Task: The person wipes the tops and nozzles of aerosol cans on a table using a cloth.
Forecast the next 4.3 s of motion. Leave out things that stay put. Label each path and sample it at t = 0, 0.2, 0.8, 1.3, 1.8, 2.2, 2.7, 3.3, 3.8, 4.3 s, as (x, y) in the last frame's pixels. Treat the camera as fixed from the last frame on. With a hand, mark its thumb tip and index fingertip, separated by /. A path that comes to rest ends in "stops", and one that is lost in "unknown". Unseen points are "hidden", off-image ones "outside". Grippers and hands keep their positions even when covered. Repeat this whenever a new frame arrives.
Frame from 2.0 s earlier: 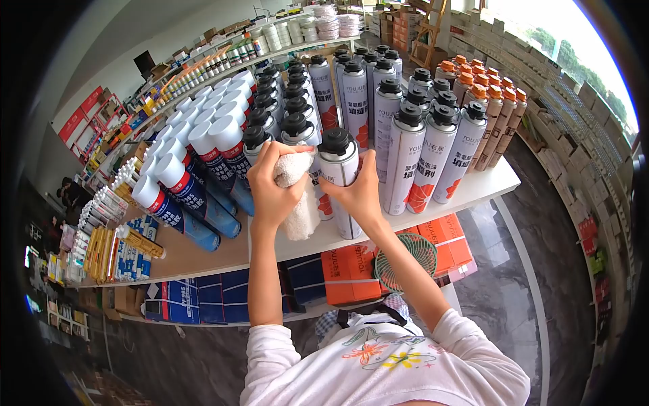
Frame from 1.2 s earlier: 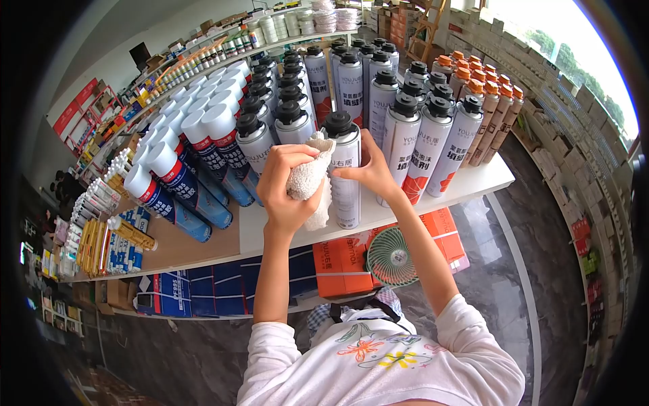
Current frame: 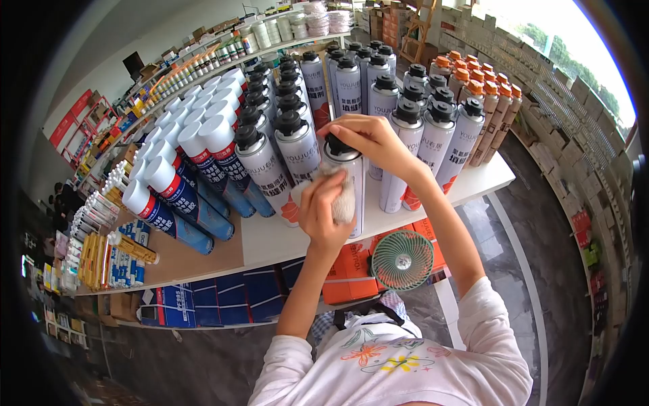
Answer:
white cloth: (339, 197) (344, 216) (327, 191) (322, 173) (325, 177) (336, 173) (344, 180) (347, 203) (350, 199) (351, 194)
white aerosol can with black cap: (346, 183) (346, 183) (344, 175) (343, 163) (344, 163) (344, 165) (347, 165) (347, 162) (348, 161) (356, 163)
left hand: (346, 189)/(339, 190) (351, 207)/(345, 208) (356, 197)/(359, 185) (350, 187)/(354, 172) (351, 190)/(353, 177) (348, 184)/(347, 167) (344, 178)/(343, 169) (345, 203)/(347, 192) (351, 200)/(352, 188) (351, 189)/(351, 181)
right hand: (333, 132)/(325, 129) (333, 133)/(324, 134) (331, 132)/(328, 124) (327, 134)/(330, 121) (339, 138)/(336, 118) (329, 133)/(342, 120) (332, 128)/(350, 114) (327, 119)/(359, 115) (339, 128)/(337, 105) (342, 134)/(353, 110)

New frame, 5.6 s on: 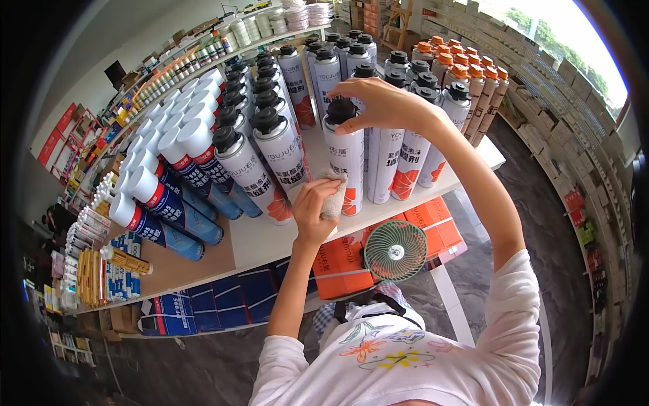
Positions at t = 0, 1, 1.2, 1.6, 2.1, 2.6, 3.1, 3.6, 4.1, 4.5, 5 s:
white cloth: (333, 201) (336, 179) (340, 190) (341, 197) (342, 193) (340, 196) (337, 193) (335, 191) (332, 179) (336, 181) (336, 191)
white aerosol can with black cap: (346, 157) (340, 156) (340, 156) (342, 157) (346, 161) (343, 163) (339, 162) (333, 157) stops
left hand: (337, 194)/(334, 190) (342, 179)/(340, 172) (344, 186)/(342, 179) (343, 195)/(342, 189) (345, 189)/(346, 183) (342, 189)/(342, 182) (340, 192)/(338, 180) (337, 191)/(336, 180) (333, 178)/(332, 164) (337, 184)/(340, 168) (338, 193)/(343, 180)
right hand: (336, 134)/(331, 97) (315, 129)/(344, 112) (325, 125)/(346, 106) (322, 131)/(355, 115) (329, 131)/(360, 114) (340, 140)/(324, 111) (330, 143)/(324, 110) (313, 133)/(336, 101) (315, 133)/(339, 106) (314, 122)/(348, 118) (314, 122)/(346, 114)

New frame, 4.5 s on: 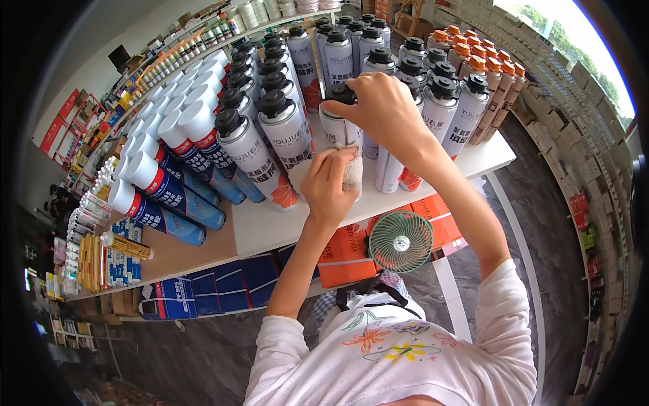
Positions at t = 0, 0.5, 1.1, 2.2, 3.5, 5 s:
white cloth: (345, 171) (344, 180) (337, 183) (335, 202) (299, 210) (303, 223)
white aerosol can with black cap: (343, 142) (371, 159) (376, 201) (372, 212) (389, 180) (412, 97)
left hand: (346, 173)/(350, 157) (347, 182)/(352, 169) (342, 180)/(343, 173) (361, 207)/(367, 198) (320, 222)/(324, 204) (366, 134)/(355, 100)
right hand: (324, 107)/(360, 105) (324, 107)/(359, 100) (337, 118)/(332, 86) (333, 114)/(368, 101) (338, 115)/(365, 96) (363, 203)/(353, 204)

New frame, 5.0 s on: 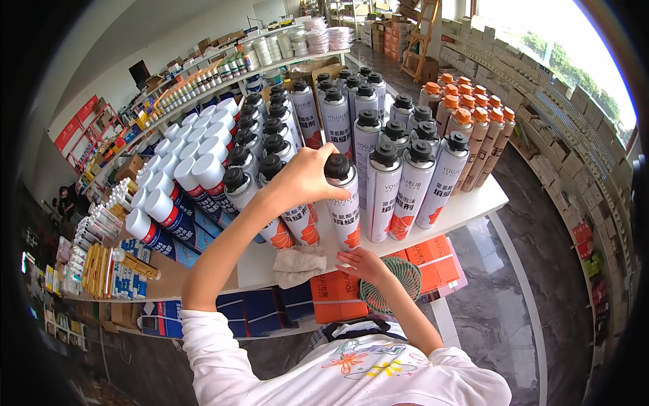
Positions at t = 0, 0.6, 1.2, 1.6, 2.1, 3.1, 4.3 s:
white cloth: (299, 265) (299, 265) (299, 265) (299, 265) (299, 265) (299, 265) (315, 262)
white aerosol can with black cap: (344, 203) (307, 132) (306, 126) stops
white aerosol can with black cap: (337, 124) (337, 124) (337, 124) (337, 124) (336, 131) (325, 178) (335, 208)
left hand: (347, 197)/(340, 165) (317, 125)/(303, 106) (312, 121)/(302, 98) (307, 115)/(300, 90) (340, 123)/(332, 90) (329, 156)/(310, 140) (303, 256)/(301, 244)
right hand: (353, 250)/(345, 250) (323, 216)/(321, 212) (317, 203)/(317, 202) (320, 196)/(320, 195) (327, 201)/(324, 199) (330, 231)/(341, 223) (327, 272)/(338, 269)

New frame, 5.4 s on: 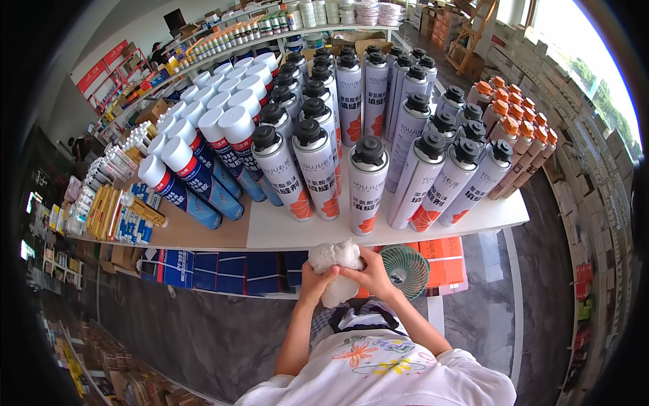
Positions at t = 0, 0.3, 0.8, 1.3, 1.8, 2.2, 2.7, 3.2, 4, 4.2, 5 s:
white cloth: (336, 268) (330, 265) (309, 246) (361, 138) (362, 165) (351, 161) (344, 171) (354, 154) (313, 157) (338, 152) (319, 161)
left hand: (335, 267)/(331, 253) (331, 257)/(324, 248) (331, 248)/(308, 239) (356, 153)/(370, 123) (363, 172)/(383, 144) (380, 168)/(365, 139) (378, 169)/(367, 152) (387, 166)/(368, 139) (354, 135)/(333, 124) (383, 159)/(370, 135) (350, 172)/(350, 151)
right hand: (337, 270)/(343, 249) (356, 266)/(354, 245) (382, 222)/(388, 196) (347, 188)/(390, 143) (344, 182)/(375, 147) (350, 181)/(376, 146) (348, 179)/(377, 145) (345, 182)/(376, 146) (345, 182)/(370, 145) (344, 182)/(368, 143) (343, 190)/(357, 149)

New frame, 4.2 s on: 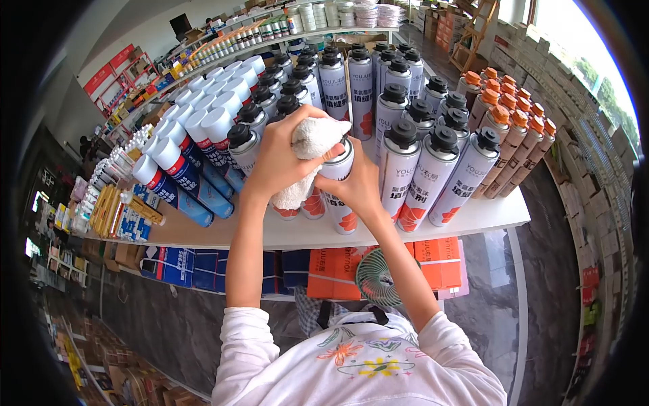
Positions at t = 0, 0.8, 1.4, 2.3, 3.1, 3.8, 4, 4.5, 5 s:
white cloth: (312, 147) (289, 155) (261, 156) (317, 183) (317, 200) (306, 193) (309, 192) (300, 190) (311, 199)
left hand: (343, 149)/(330, 125) (308, 164)/(309, 143) (280, 139)/(271, 120) (330, 175)/(313, 157) (327, 194)/(317, 182) (313, 186)/(308, 156) (304, 199)/(307, 162) (309, 189)/(305, 156) (320, 204)/(329, 182)
right hand: (314, 177)/(339, 137) (313, 185)/(328, 143) (314, 191)/(331, 149) (316, 182)/(343, 148) (316, 185)/(342, 150) (311, 186)/(346, 148) (312, 186)/(345, 151) (307, 188)/(343, 151) (315, 182)/(346, 149)

